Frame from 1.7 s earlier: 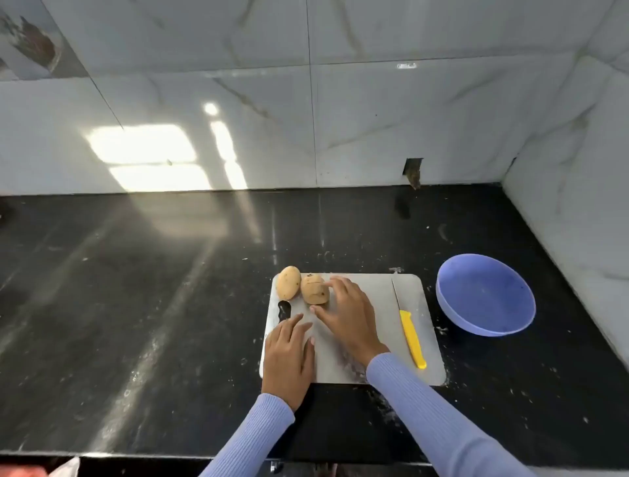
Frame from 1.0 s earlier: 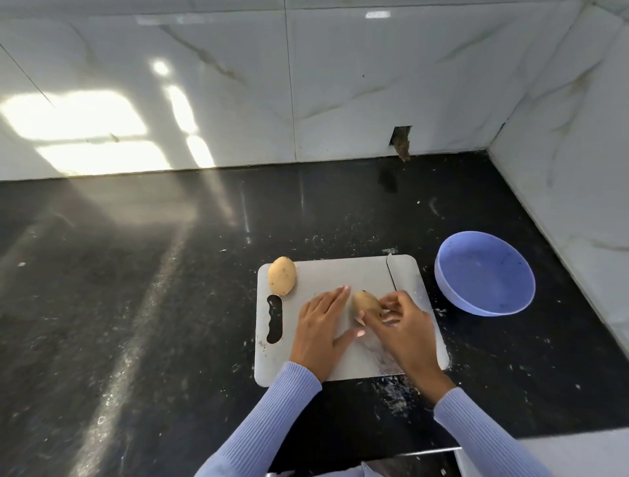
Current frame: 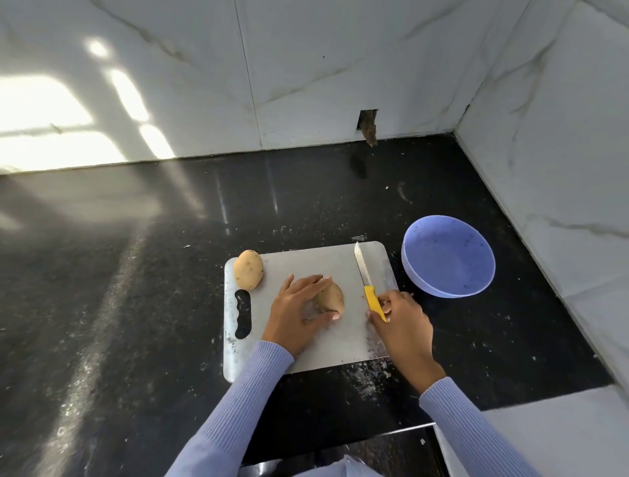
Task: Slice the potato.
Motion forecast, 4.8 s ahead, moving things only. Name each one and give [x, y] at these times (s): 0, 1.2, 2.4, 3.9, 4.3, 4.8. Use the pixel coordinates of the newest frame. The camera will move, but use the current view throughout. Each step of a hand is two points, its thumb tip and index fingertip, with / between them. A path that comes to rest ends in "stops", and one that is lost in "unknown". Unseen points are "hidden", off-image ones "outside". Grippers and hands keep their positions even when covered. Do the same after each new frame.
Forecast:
yellow-handled knife: [371, 292] [368, 304] [354, 305] [371, 338] [379, 320] [359, 301]
right hand: [369, 304]/[380, 294] [368, 307]/[362, 313] [351, 304]/[353, 314] [368, 336]/[373, 342] [373, 318]/[375, 334] [354, 300]/[350, 314]

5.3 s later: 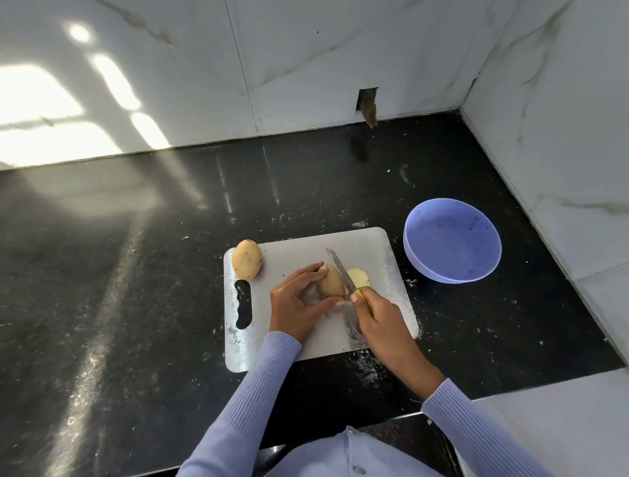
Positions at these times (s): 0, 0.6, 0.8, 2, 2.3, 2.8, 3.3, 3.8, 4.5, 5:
yellow-handled knife: [357, 293] [360, 301] [359, 302] [349, 301] [348, 299] [378, 338] [362, 305] [352, 302] [352, 307] [344, 300]
left hand: [343, 297]/[327, 270] [343, 295]/[327, 271] [341, 295]/[326, 272] [339, 297]/[321, 266] [337, 297]/[319, 268] [337, 296]/[321, 271] [337, 297]/[321, 272] [336, 295]/[320, 271] stops
right hand: [351, 293]/[352, 311] [355, 304]/[353, 312] [354, 304]/[352, 313] [342, 305]/[350, 313] [352, 310]/[348, 305] [370, 337]/[378, 350] [357, 303]/[357, 318] [348, 301]/[348, 313] [343, 310]/[349, 313] [340, 305]/[344, 312]

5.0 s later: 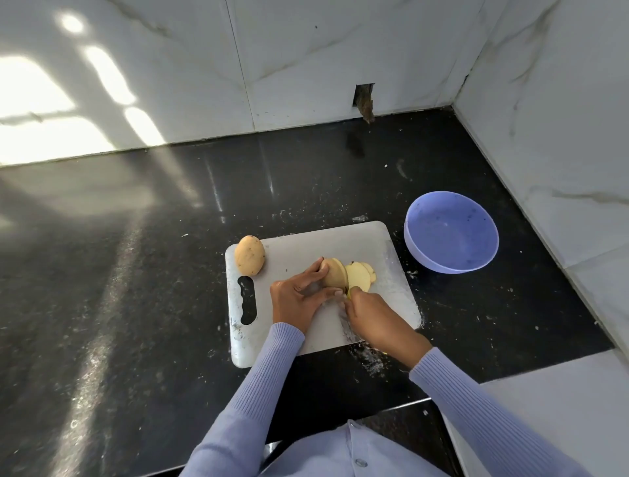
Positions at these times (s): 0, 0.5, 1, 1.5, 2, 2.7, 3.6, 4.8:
yellow-handled knife: [349, 293] [378, 328] [362, 278] [363, 277] [356, 293] [357, 288] [351, 292] [379, 331]
right hand: [345, 298]/[349, 305] [370, 330]/[380, 343] [352, 281]/[353, 289] [357, 278]/[353, 281] [353, 293]/[352, 304] [353, 287]/[355, 296] [343, 295]/[350, 305] [372, 331]/[383, 343]

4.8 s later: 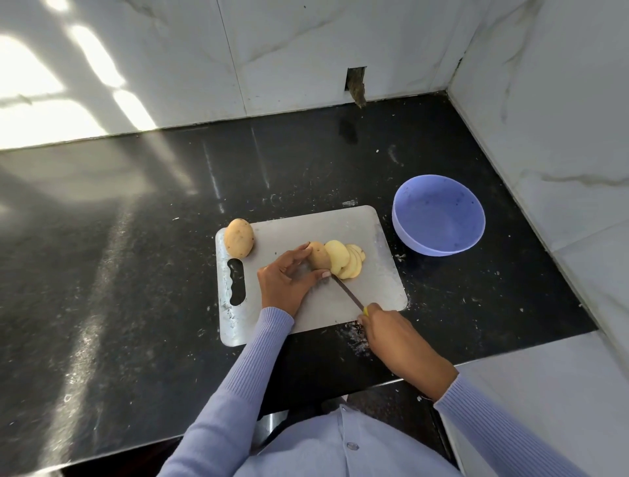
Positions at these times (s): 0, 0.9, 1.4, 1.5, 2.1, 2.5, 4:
brown potato: [318, 258] [318, 258] [309, 263] [308, 263] [306, 264] [309, 262] [311, 266]
yellow-handled knife: [365, 311] [350, 255] [346, 257] [345, 257] [326, 252] [331, 275] [325, 278]
left hand: [326, 272]/[310, 250] [334, 275]/[315, 242] [324, 278]/[304, 247] [323, 279]/[305, 247] [316, 281]/[301, 251] [321, 279]/[301, 250] [311, 260]/[302, 251]
right hand: [358, 312]/[368, 323] [342, 261]/[340, 262] [342, 263]/[339, 265] [340, 263]/[340, 264] [310, 262]/[315, 264] [325, 276]/[327, 281] [319, 276]/[325, 282]

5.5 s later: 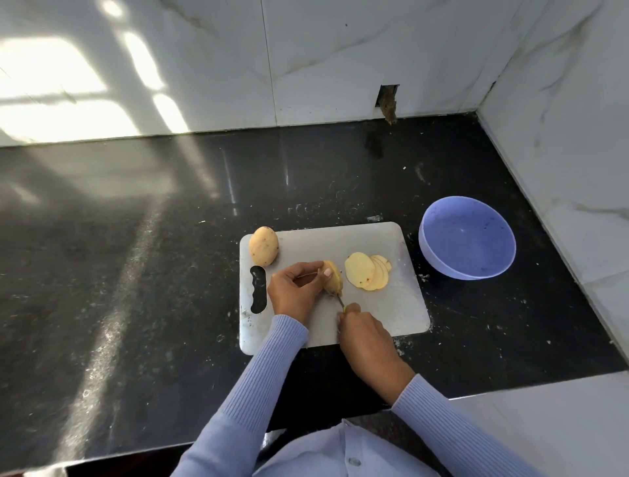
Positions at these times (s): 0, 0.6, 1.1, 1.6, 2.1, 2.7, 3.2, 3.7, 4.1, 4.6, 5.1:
yellow-handled knife: [345, 309] [354, 323] [391, 330] [350, 273] [354, 298] [350, 297] [348, 296] [353, 302] [352, 301] [344, 298] [343, 304]
left hand: [331, 272]/[324, 264] [343, 289]/[328, 270] [342, 294]/[328, 265] [339, 296]/[325, 265] [342, 299]/[323, 269] [340, 296]/[325, 268] [336, 296]/[323, 269] [334, 298]/[323, 274] [333, 296]/[324, 277] [330, 289]/[326, 278] [342, 282]/[327, 278]
right hand: [343, 307]/[346, 312] [350, 323]/[353, 328] [380, 331]/[389, 355] [338, 283]/[342, 283] [348, 299]/[350, 308] [343, 295]/[348, 302] [341, 294]/[347, 301] [347, 304]/[351, 312] [346, 300]/[350, 309] [339, 301]/[344, 308] [340, 305]/[342, 311]

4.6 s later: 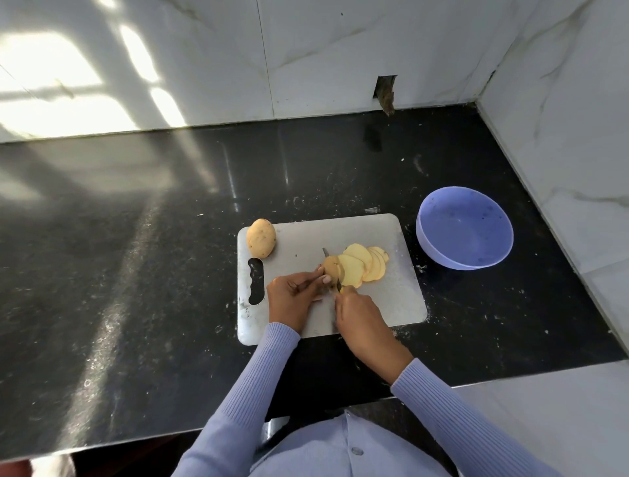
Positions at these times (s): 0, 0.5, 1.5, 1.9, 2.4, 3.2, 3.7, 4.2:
yellow-handled knife: [341, 289] [340, 295] [333, 294] [345, 315] [350, 317] [351, 297] [352, 295] [360, 314]
left hand: [327, 280]/[323, 269] [339, 273]/[324, 269] [332, 274]/[323, 273] [333, 274]/[324, 275] [338, 282]/[326, 272] [343, 272]/[332, 256] [323, 275]/[316, 260] [324, 271]/[321, 262]
right hand: [336, 291]/[341, 299] [337, 296]/[339, 302] [333, 306]/[331, 307] [341, 315]/[347, 323] [345, 315]/[351, 325] [349, 301]/[348, 322] [347, 294]/[347, 311] [360, 326]/[358, 335]

